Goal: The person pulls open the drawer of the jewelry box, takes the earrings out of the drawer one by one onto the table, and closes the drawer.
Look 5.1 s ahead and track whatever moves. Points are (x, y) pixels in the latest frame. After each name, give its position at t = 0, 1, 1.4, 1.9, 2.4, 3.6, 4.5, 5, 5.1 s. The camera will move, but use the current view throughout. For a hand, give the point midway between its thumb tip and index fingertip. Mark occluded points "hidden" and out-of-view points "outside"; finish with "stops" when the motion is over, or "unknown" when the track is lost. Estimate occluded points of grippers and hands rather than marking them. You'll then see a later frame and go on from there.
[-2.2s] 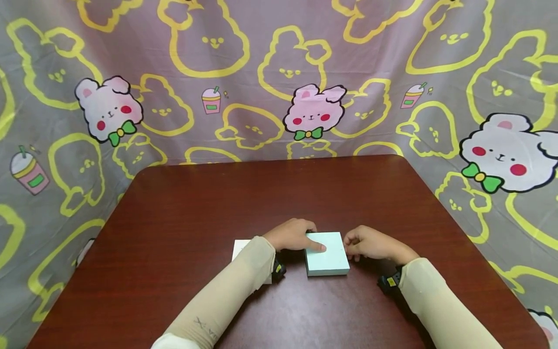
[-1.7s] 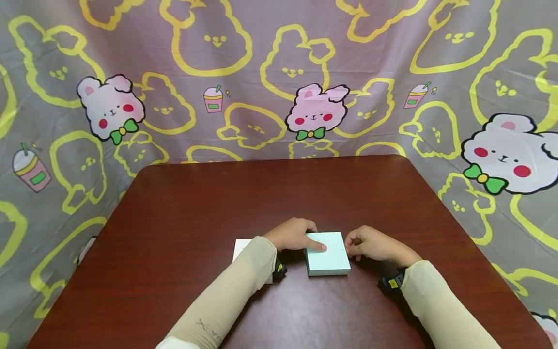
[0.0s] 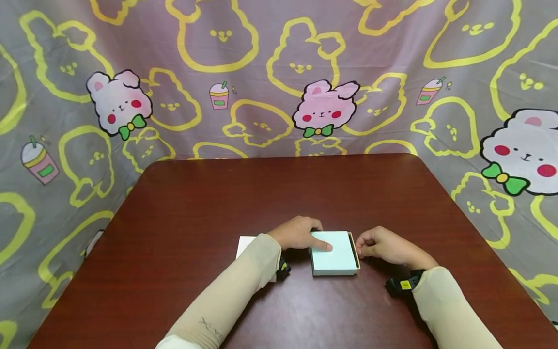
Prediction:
tan jewelry box drawer with black lining: (354, 252) (355, 255) (357, 256) (360, 254) (362, 254) (365, 255) stops
right hand: (360, 255) (363, 258) (366, 259) (372, 258) (373, 257) (378, 256) (381, 255) stops

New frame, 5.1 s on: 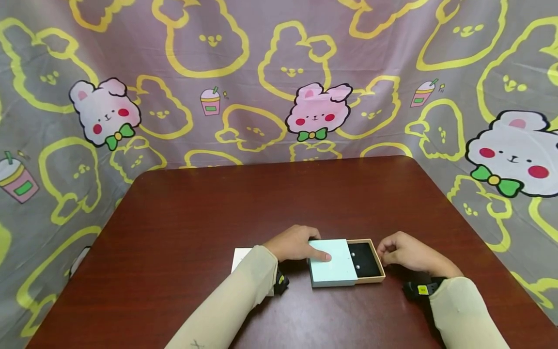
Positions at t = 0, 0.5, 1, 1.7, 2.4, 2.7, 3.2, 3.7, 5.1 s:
right hand: (382, 260) (380, 259) (377, 247) (370, 244) (362, 248) (359, 250) (353, 250) (349, 254) (352, 259)

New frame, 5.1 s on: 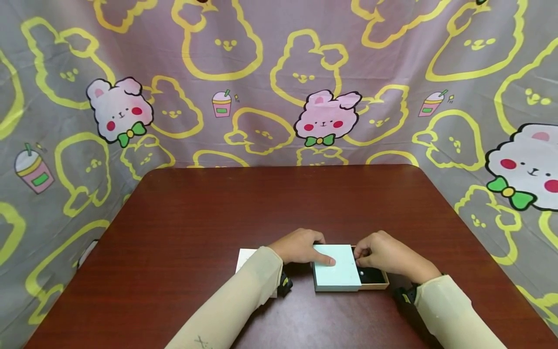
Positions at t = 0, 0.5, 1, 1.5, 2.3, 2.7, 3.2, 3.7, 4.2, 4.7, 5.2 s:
small pearl stud earring: (357, 261) (359, 262) (358, 262) (358, 261) (359, 261) (361, 261) (364, 258) (367, 255) (372, 251) (375, 248) (379, 251)
right hand: (357, 264) (359, 265) (359, 264) (360, 263) (362, 263) (362, 263) (365, 260) (366, 256) (372, 253) (375, 251) (380, 253)

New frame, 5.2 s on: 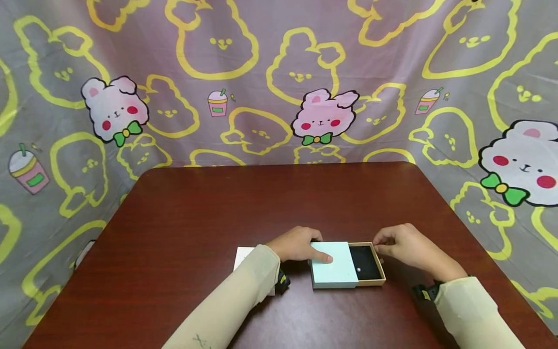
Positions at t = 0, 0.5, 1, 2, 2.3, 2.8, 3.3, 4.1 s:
small pearl stud earring: (375, 247) (378, 248) (381, 249) (385, 250) stops
right hand: (376, 250) (379, 249) (382, 252) (386, 252) (387, 253) stops

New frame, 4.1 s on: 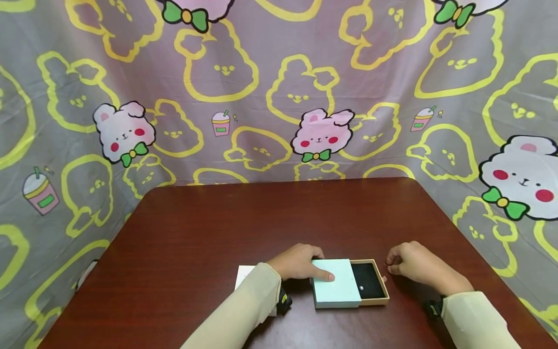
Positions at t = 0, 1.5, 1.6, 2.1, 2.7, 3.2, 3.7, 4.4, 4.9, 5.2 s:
right hand: (389, 271) (384, 265) (384, 264) (382, 264) (375, 269) (369, 275) (367, 279) (363, 288) stops

